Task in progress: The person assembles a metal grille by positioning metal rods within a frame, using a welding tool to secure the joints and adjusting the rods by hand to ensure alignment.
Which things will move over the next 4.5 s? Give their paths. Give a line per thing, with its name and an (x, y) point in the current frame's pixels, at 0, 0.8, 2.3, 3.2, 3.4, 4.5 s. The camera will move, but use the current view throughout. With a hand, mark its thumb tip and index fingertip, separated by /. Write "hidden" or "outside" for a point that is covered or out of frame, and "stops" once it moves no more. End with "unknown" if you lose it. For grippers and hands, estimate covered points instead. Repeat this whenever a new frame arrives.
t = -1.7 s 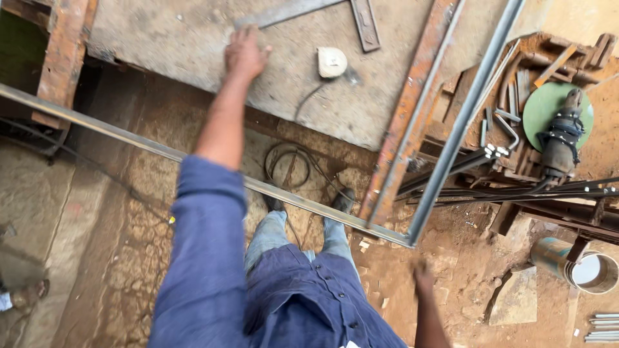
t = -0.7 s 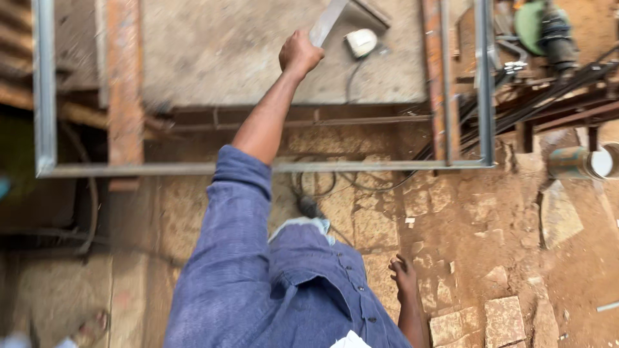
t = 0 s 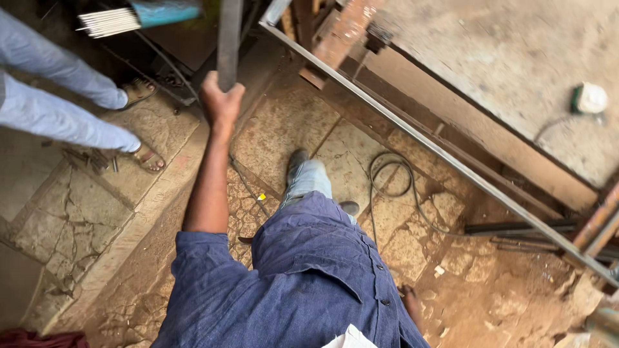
white and green tape measure: (589, 99) (589, 99) (589, 99) (570, 115) (588, 127) hidden
left hand: (239, 84)/(232, 79) outside (448, 185)/(468, 171) (540, 132)/(558, 105) (557, 141)/(568, 113) outside/(617, 211)
right hand: (401, 279)/(401, 277) (357, 223)/(362, 225) (411, 303)/(410, 301) outside outside outside

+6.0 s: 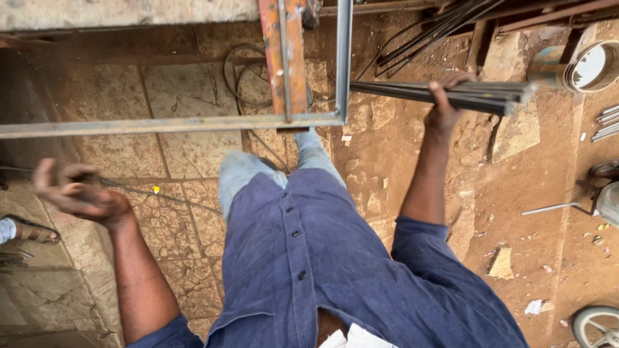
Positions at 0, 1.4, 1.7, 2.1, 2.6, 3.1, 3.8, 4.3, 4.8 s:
bundle of steel rods: (440, 94) outside outside outside outside stops
thin square steel rod: hidden hidden hidden hidden outside outside outside (140, 19) outside
left hand: (84, 192)/(51, 165) (211, 157)/(197, 141) (205, 137)/(172, 126) outside (131, 15)/(134, 21) outside outside outside outside
right hand: (432, 83)/(451, 83) outside outside outside (181, 37)/(186, 13) (180, 33)/(199, 42) (200, 39)/(221, 31) (205, 36)/(206, 35) outside

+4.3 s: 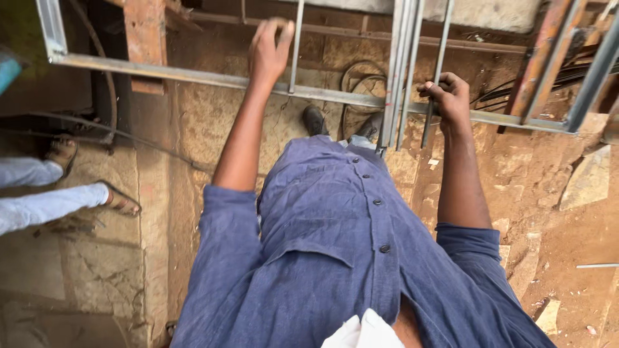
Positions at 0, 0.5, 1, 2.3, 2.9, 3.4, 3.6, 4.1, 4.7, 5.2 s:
bundle of steel rods: (401, 72) (401, 72) (401, 72) (401, 72) (401, 72) (401, 72) (401, 72) outside outside outside
thin square steel rod: (439, 66) (454, 5) (446, 13) outside outside outside outside outside stops
left hand: (288, 27)/(282, 27) (287, 40)/(276, 38) (284, 47)/(265, 31) (337, 14)/(330, 15) (331, 7)/outside (327, 7)/outside (325, 9)/outside (391, 50)/(370, 36) (339, 26)/(339, 33) outside
right hand: (427, 80)/(428, 80) (433, 37)/(428, 39) (429, 36)/(431, 30) (403, 80)/(411, 59) (405, 70)/(418, 51) (442, 40)/(452, 23) (442, 28)/(452, 13) (426, 34)/(439, 12) (390, 63)/(401, 41) (384, 62)/(396, 37)

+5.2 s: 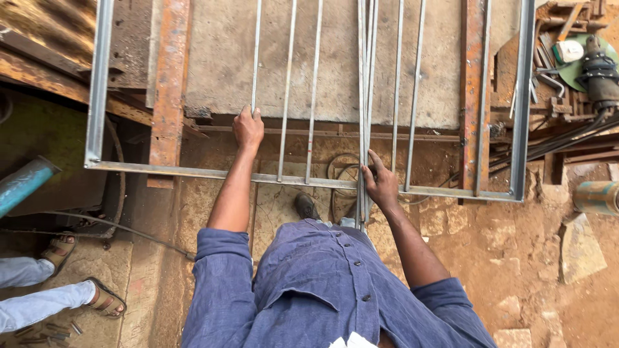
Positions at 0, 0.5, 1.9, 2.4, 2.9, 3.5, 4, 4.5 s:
bundle of steel rods: (366, 106) (369, 120) (369, 57) stops
thin square steel rod: hidden hidden (320, 44) (243, 34) (215, 59) (196, 66) (192, 73) (215, 128)
thin square steel rod: hidden hidden (318, 53) (286, 36) (245, 52) (234, 67) (230, 78) (256, 131)
left hand: (258, 108)/(254, 112) (304, 122)/(301, 122) (354, 168)/(339, 146) (250, 130)/(248, 130) (227, 133)/(231, 135) (218, 136)/(213, 130) (206, 137)/(216, 138) (226, 135)/(229, 133)
right hand: (363, 168)/(370, 149) (361, 166)/(376, 144) (333, 95)/(327, 103) (296, 76)/(290, 85) (251, 87)/(255, 73) (250, 94)/(258, 78) (253, 149)/(261, 141) (282, 146)/(283, 140)

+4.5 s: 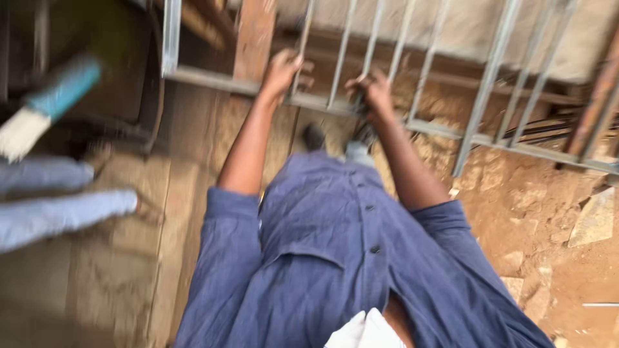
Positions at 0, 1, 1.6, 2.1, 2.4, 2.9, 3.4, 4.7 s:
bundle of steel rods: (486, 82) (475, 93) (470, 31) outside outside hidden hidden hidden
thin square steel rod: (303, 46) (287, 45) outside stops
thin square steel rod: (370, 53) outside stops
left hand: (299, 58)/(301, 56) (274, 53)/(270, 45) (273, 52)/(265, 38) (413, 42)/(393, 10) (336, 34)/(325, 14) (297, 43)/(291, 39) (276, 46)/(270, 48) (313, 45)/(305, 33)
right hand: (359, 78)/(359, 71) (467, 108)/(474, 100) (454, 77)/(447, 83) outside outside (484, 6)/outside (523, 56)/(536, 44) (547, 25)/(555, 20)

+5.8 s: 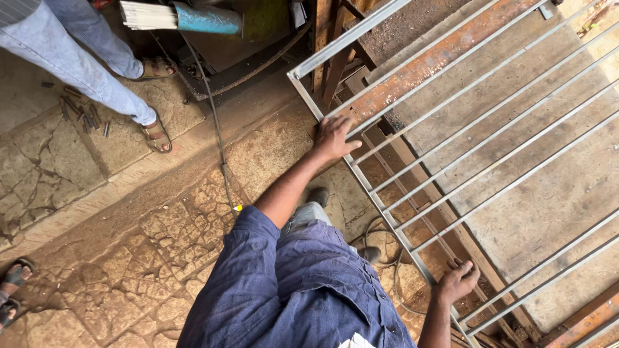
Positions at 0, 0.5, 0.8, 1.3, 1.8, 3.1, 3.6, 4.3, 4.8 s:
left hand: (359, 144)/(354, 121) (402, 189)/(394, 164) (428, 244)/(428, 223) (446, 285)/(450, 264) (446, 291)/(442, 262) (322, 279)/(297, 268) (291, 346)/outside (373, 327)/(364, 321) (361, 340)/(350, 336)
right hand: (473, 261)/(471, 258) (438, 260)/(449, 251) (440, 283)/(458, 274) outside outside outside unknown

